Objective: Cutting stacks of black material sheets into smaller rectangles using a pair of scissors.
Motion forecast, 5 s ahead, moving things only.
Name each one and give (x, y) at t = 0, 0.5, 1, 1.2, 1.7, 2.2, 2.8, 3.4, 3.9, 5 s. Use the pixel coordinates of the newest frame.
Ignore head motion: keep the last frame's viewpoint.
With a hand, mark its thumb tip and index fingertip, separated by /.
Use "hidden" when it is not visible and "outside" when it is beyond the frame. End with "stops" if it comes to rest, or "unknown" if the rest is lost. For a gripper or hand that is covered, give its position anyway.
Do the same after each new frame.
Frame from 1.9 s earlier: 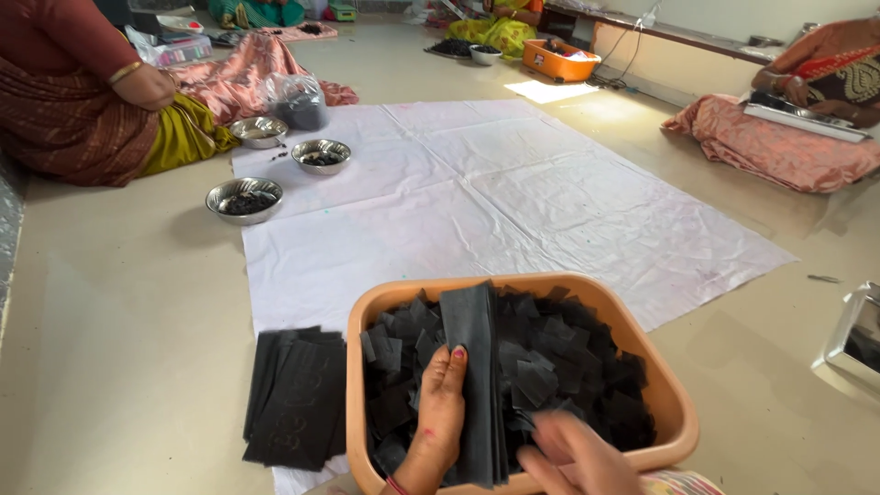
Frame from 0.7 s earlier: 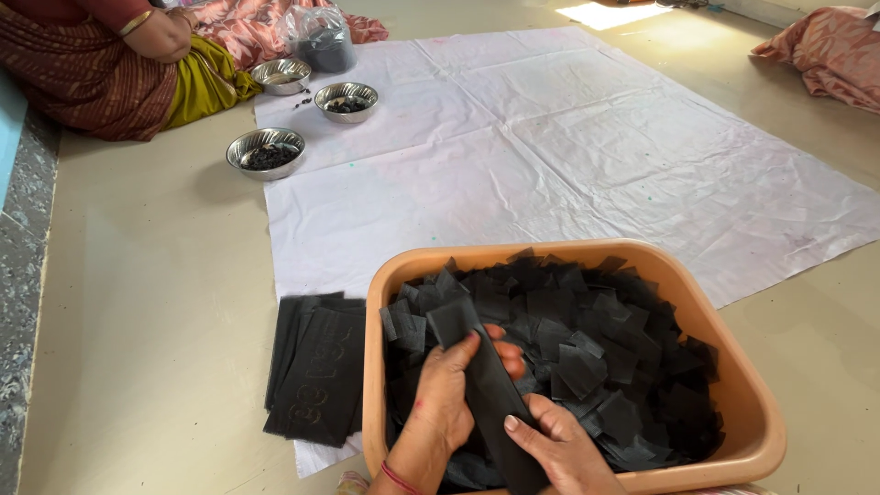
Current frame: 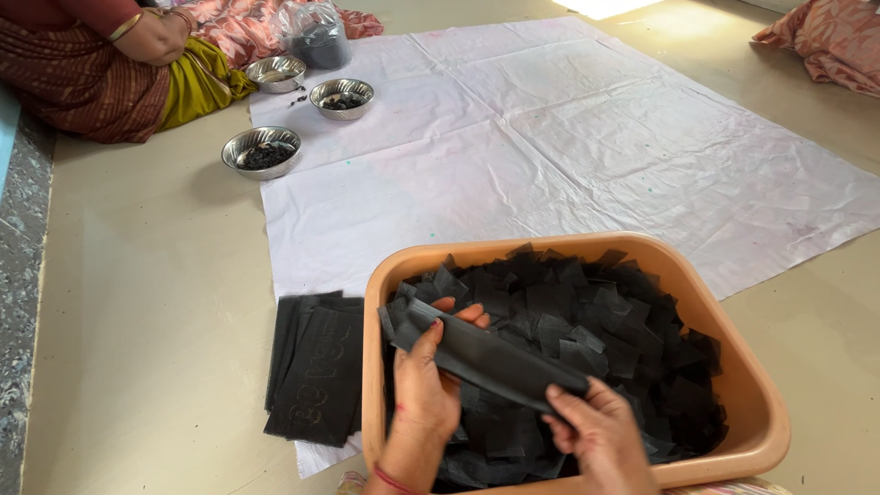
stack of black sheet strips: (495, 363) (548, 433) (585, 439) (560, 431) (548, 402) (545, 399) (552, 413) (567, 446) (567, 443) (570, 438)
left hand: (436, 321)/(451, 303) (480, 409)/(505, 386) (527, 465)/(572, 430) (527, 441)/(559, 393) (515, 413)/(530, 353) (511, 407)/(524, 348) (541, 417)/(548, 363) (549, 448)/(560, 404) (545, 443)/(543, 396) (557, 414)/(538, 367)
right hand: (553, 391)/(553, 390) (636, 409)/(632, 399) (646, 405)/(650, 392) (616, 410)/(634, 386) (549, 462)/(543, 438) (546, 465)/(533, 436) (567, 429)/(576, 409) (594, 390)/(593, 402) (576, 375)/(577, 389) (588, 383)/(570, 376)

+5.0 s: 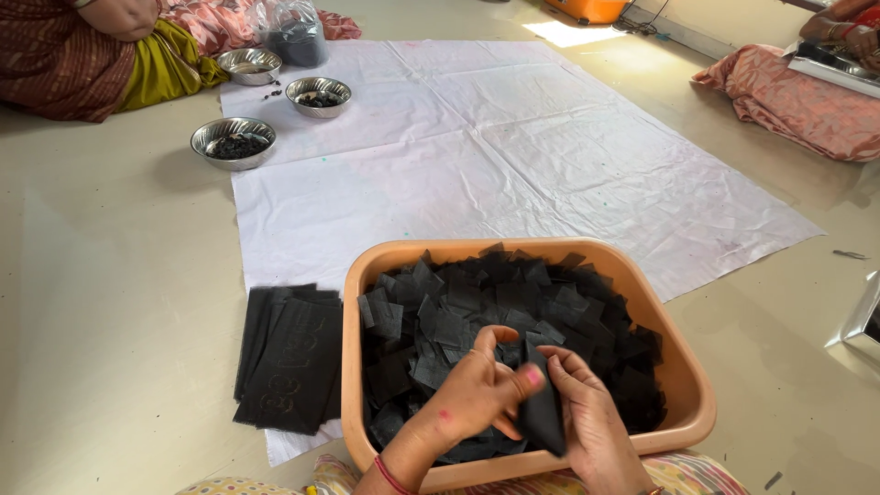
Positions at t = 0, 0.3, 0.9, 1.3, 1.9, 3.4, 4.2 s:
stack of black sheet strips: (542, 401) (549, 409) (541, 420) (512, 405) (523, 398) (531, 411) (514, 429)
left hand: (535, 375)/(516, 340) (506, 352)/(525, 353) (500, 381)/(525, 376) (510, 365)/(516, 374) (524, 372)/(540, 370) (530, 386)/(546, 391) (524, 391)/(544, 392)
right hand: (557, 356)/(541, 351) (554, 369)/(533, 375) (559, 457)/(533, 369) (556, 387)/(541, 385) (553, 365)/(548, 370) (589, 368)/(592, 352) (577, 403)/(557, 381)

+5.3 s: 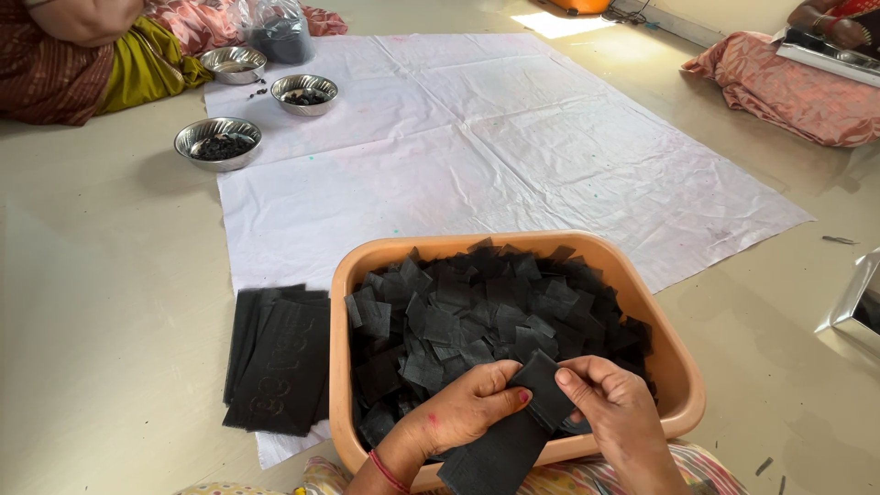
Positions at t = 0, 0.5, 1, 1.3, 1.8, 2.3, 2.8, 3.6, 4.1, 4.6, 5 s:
stack of black sheet strips: (513, 426) (514, 431) (511, 431) (511, 423) (511, 421) (506, 428) (507, 430) (498, 391) (503, 369) stops
left hand: (530, 395)/(537, 401) (534, 402)/(514, 405) (532, 403)/(509, 403) (530, 393)/(526, 397) (527, 387)/(510, 398) (528, 392)/(503, 399) (526, 397)/(497, 398) (492, 343)/(491, 355) (492, 345)/(503, 347) (489, 348)/(503, 349) (491, 348)/(500, 356)
right hand: (561, 373)/(552, 371) (549, 365)/(553, 374) (537, 358)/(552, 370) (544, 369)/(544, 370) (533, 381)/(538, 372) (544, 364)/(546, 369) (532, 360)/(542, 370) (541, 418)/(518, 379) (508, 410)/(517, 389) (505, 385)/(520, 371) (502, 381)/(515, 373)

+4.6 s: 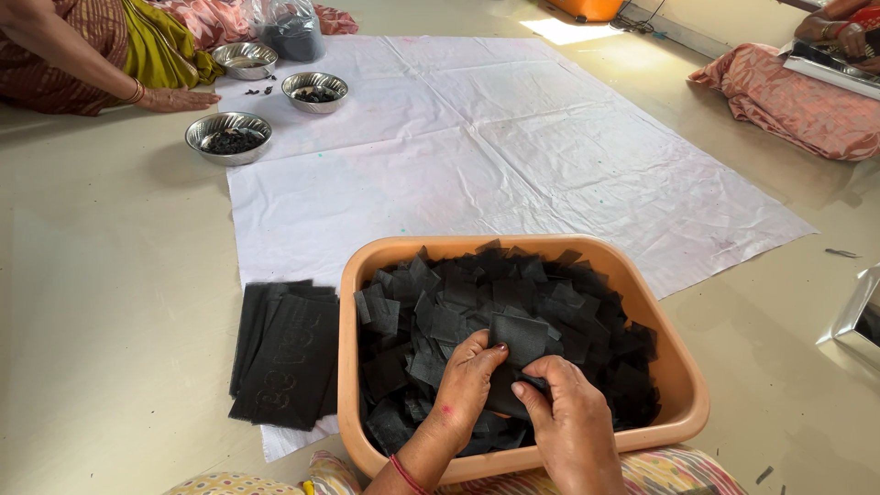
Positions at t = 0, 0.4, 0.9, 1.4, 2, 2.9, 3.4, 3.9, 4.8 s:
stack of black sheet strips: (516, 368) (518, 369) (518, 362) (515, 354) (511, 355) (515, 358) (522, 371) (528, 390) (526, 377)
left hand: (501, 346)/(514, 348) (502, 347)/(510, 355) (506, 343)/(508, 351) (504, 338)/(495, 339) (499, 340)/(492, 348) (501, 342)/(492, 350) (511, 344)/(522, 354) (529, 383)/(539, 365) (517, 387)/(521, 376)
right hand: (516, 383)/(531, 370) (514, 380)/(526, 372) (518, 369)/(529, 368) (532, 357)/(547, 352) (521, 364)/(526, 381) (511, 395)/(507, 390) (550, 368)/(551, 329) (536, 386)/(537, 349) (572, 339)/(572, 334)

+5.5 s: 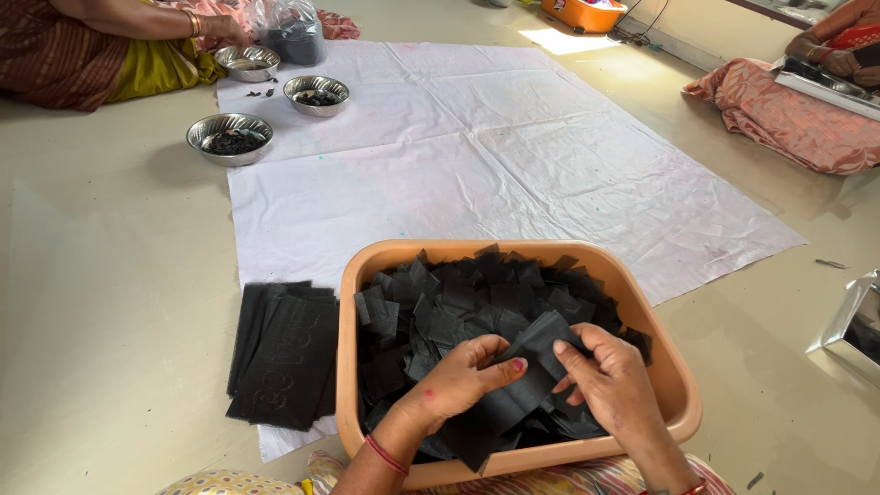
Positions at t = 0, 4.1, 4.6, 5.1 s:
stack of black sheet strips: (512, 389) (495, 400) (494, 405) (492, 423)
left hand: (523, 363)/(521, 365) (513, 368)/(518, 373) (520, 377)/(526, 380) (534, 382)/(532, 390)

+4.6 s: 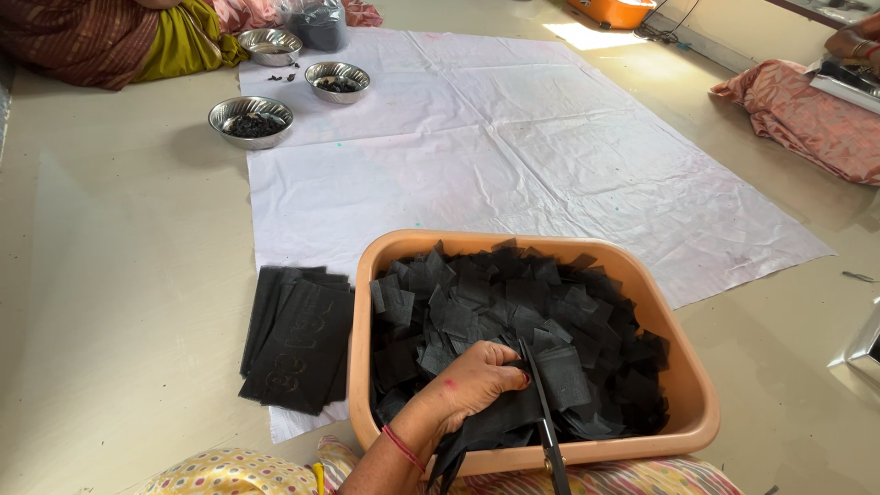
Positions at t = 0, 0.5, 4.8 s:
stack of black sheet strips: (500, 408) (498, 426) (504, 427)
left hand: (527, 381)/(533, 384) (543, 387)/(540, 395) (535, 404)/(540, 398)

